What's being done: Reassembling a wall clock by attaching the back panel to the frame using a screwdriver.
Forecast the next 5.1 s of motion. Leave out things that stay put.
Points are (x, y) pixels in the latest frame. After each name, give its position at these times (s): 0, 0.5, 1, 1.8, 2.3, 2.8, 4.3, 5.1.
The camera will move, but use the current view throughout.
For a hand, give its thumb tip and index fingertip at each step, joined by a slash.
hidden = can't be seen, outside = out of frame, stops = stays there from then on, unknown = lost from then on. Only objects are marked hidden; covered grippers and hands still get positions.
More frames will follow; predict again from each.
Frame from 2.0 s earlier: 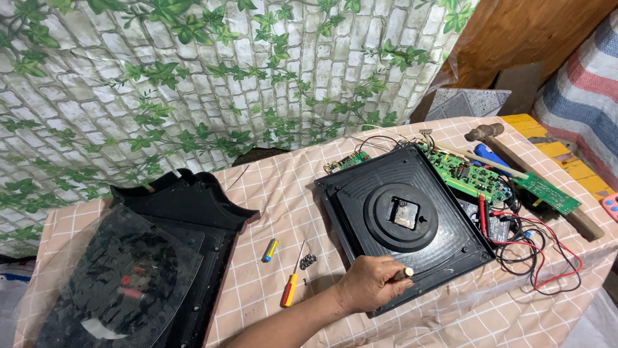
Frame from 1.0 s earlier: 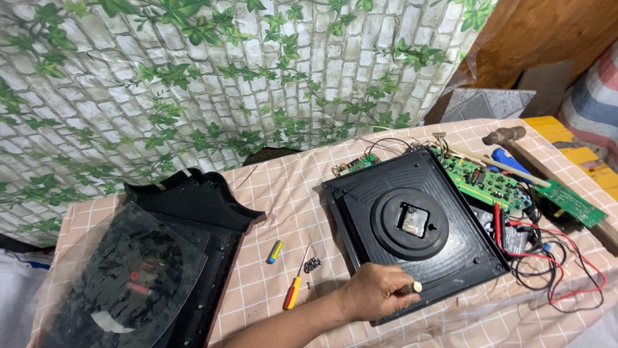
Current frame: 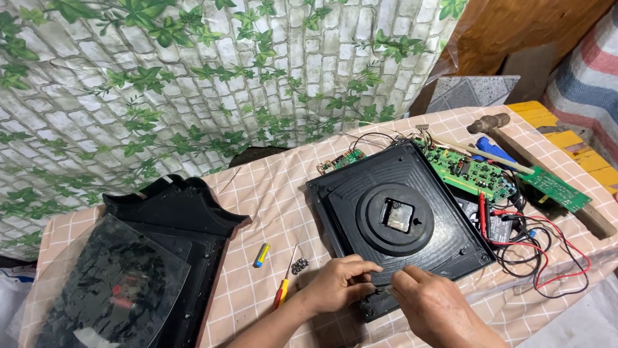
left hand: (374, 288)/(382, 271) (394, 299)/(403, 293) (394, 300)/(384, 297) (394, 302)/(393, 300) (396, 299)/(389, 294) (385, 293)/(381, 291) (373, 304)/(377, 291) (376, 296)/(373, 301)
right hand: (392, 290)/(402, 292) (409, 297)/(400, 302) (391, 295)/(399, 293) (394, 294)/(399, 291) (391, 291)/(394, 287) (382, 291)/(396, 280) (406, 296)/(399, 303) (396, 294)/(394, 289)

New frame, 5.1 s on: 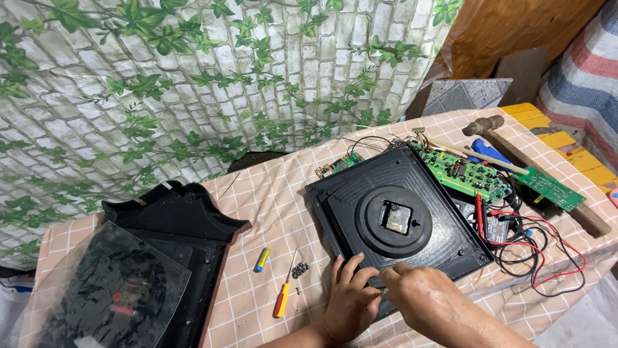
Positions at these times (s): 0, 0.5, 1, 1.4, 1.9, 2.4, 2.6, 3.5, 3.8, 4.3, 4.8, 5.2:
slim metal blade tool: (380, 288) (381, 287) (380, 286) (388, 287) (406, 312) (401, 315) (399, 315) (405, 310) (409, 306) (471, 277) (440, 252) (452, 237)
left hand: (376, 295)/(373, 300) (377, 295)/(374, 297) (379, 296)/(376, 297) (380, 295)/(376, 297) (380, 298)/(381, 295) (380, 297)/(381, 295) (380, 297)/(382, 294) (382, 291)/(383, 294) (382, 291)/(384, 296) (372, 295)/(381, 296) (384, 292)/(385, 293) (390, 290)/(387, 292)
right hand: (396, 293)/(394, 288) (384, 289)/(395, 290) (407, 294)/(396, 296) (420, 300)/(413, 306) (415, 345)/(425, 340) (415, 347)/outside (414, 344)/outside (423, 324)/(425, 324) (429, 318)/(427, 320) (495, 288)/(490, 285) (470, 249)/(474, 246) (469, 250)/(471, 249)

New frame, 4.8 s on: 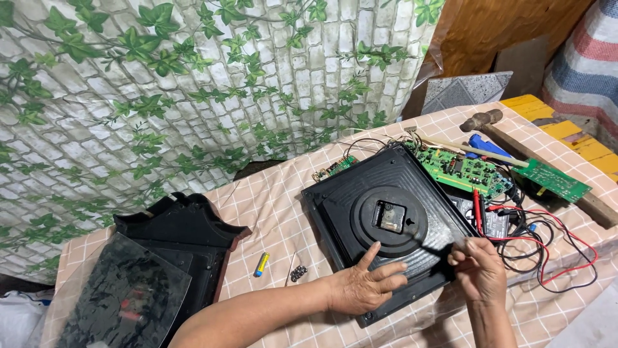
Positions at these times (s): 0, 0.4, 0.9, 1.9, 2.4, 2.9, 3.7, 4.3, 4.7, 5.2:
slim metal blade tool: (437, 251) (448, 236) (447, 237) (445, 237) (444, 237) (445, 238) (486, 236) (472, 220) (465, 218) (477, 223)
left hand: (379, 293)/(381, 294) (383, 290)/(381, 293) (371, 296)/(376, 292) (379, 297)/(377, 306) (382, 306)/(394, 297) (389, 302)/(387, 297) (383, 302)/(385, 299) (384, 308)/(389, 295) (384, 305)/(385, 298) (382, 298)/(384, 291)
right hand: (467, 247)/(471, 244) (466, 248)/(468, 247) (464, 249)/(465, 248) (464, 250)/(466, 247) (464, 250)/(465, 248) (465, 250)/(465, 248) (507, 244)/(512, 250) (480, 230)/(483, 229) (467, 227)/(479, 218) (421, 293)/(422, 288)

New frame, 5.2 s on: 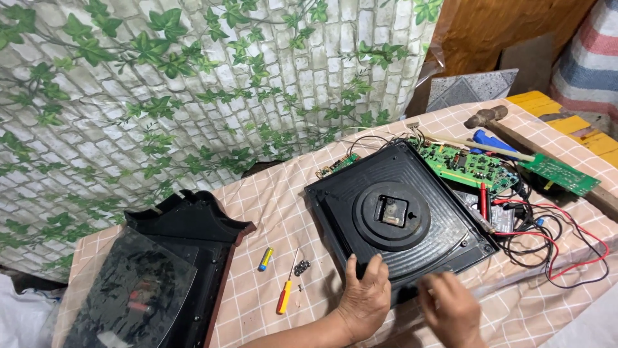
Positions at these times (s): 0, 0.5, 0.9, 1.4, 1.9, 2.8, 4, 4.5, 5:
left hand: (381, 290)/(383, 283) (400, 301)/(405, 283) (382, 287)/(383, 281) (380, 288)/(374, 288) (376, 292)/(370, 288) (345, 283)/(343, 272) (366, 279)/(338, 258) (370, 278)/(341, 255) (363, 276)/(356, 250)
right hand: (420, 285)/(422, 281) (397, 306)/(399, 291) (391, 305)/(391, 294) (382, 308)/(384, 288) (381, 306)/(384, 284) (381, 291)/(383, 294) (385, 288)/(381, 285) (393, 280)/(405, 286) (393, 285)/(397, 286)

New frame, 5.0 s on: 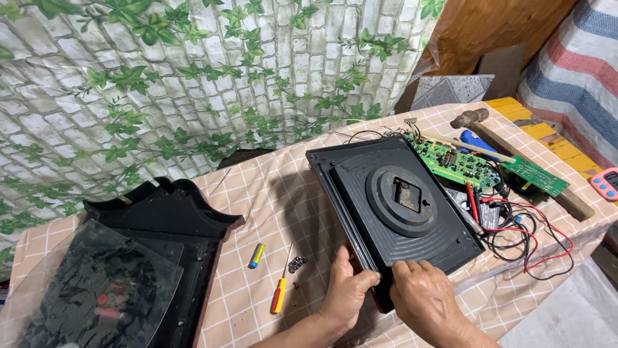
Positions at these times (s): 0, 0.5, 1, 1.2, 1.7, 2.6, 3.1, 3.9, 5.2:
left hand: (378, 275)/(366, 248) (376, 275)/(361, 242) (377, 273)/(341, 247) (377, 274)/(358, 240) (374, 275)/(355, 241) (373, 274)/(338, 248) (372, 273)/(341, 243) (371, 274)/(339, 246) (370, 278)/(364, 248)

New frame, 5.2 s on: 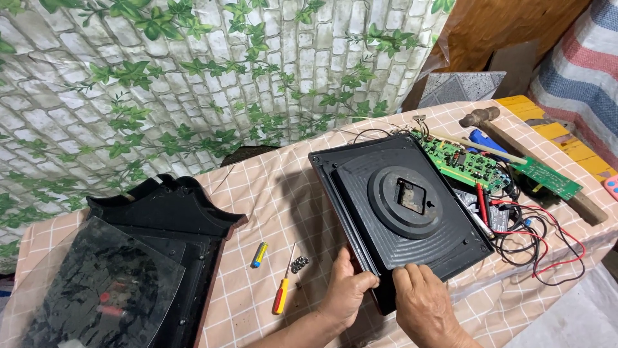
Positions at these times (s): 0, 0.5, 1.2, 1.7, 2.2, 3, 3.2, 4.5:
left hand: (375, 280)/(369, 250) (376, 279)/(344, 247) (376, 283)/(368, 256) (377, 283)/(367, 248) (380, 286)/(370, 260) (379, 285)/(370, 258) (380, 285)/(371, 251) (380, 287)/(374, 254)
right hand: (409, 284)/(401, 287) (394, 280)/(402, 283) (407, 285)/(398, 283) (398, 282)/(403, 284) (401, 279)/(409, 289) (400, 281)/(404, 286) (402, 282)/(402, 279) (406, 280)/(401, 280)

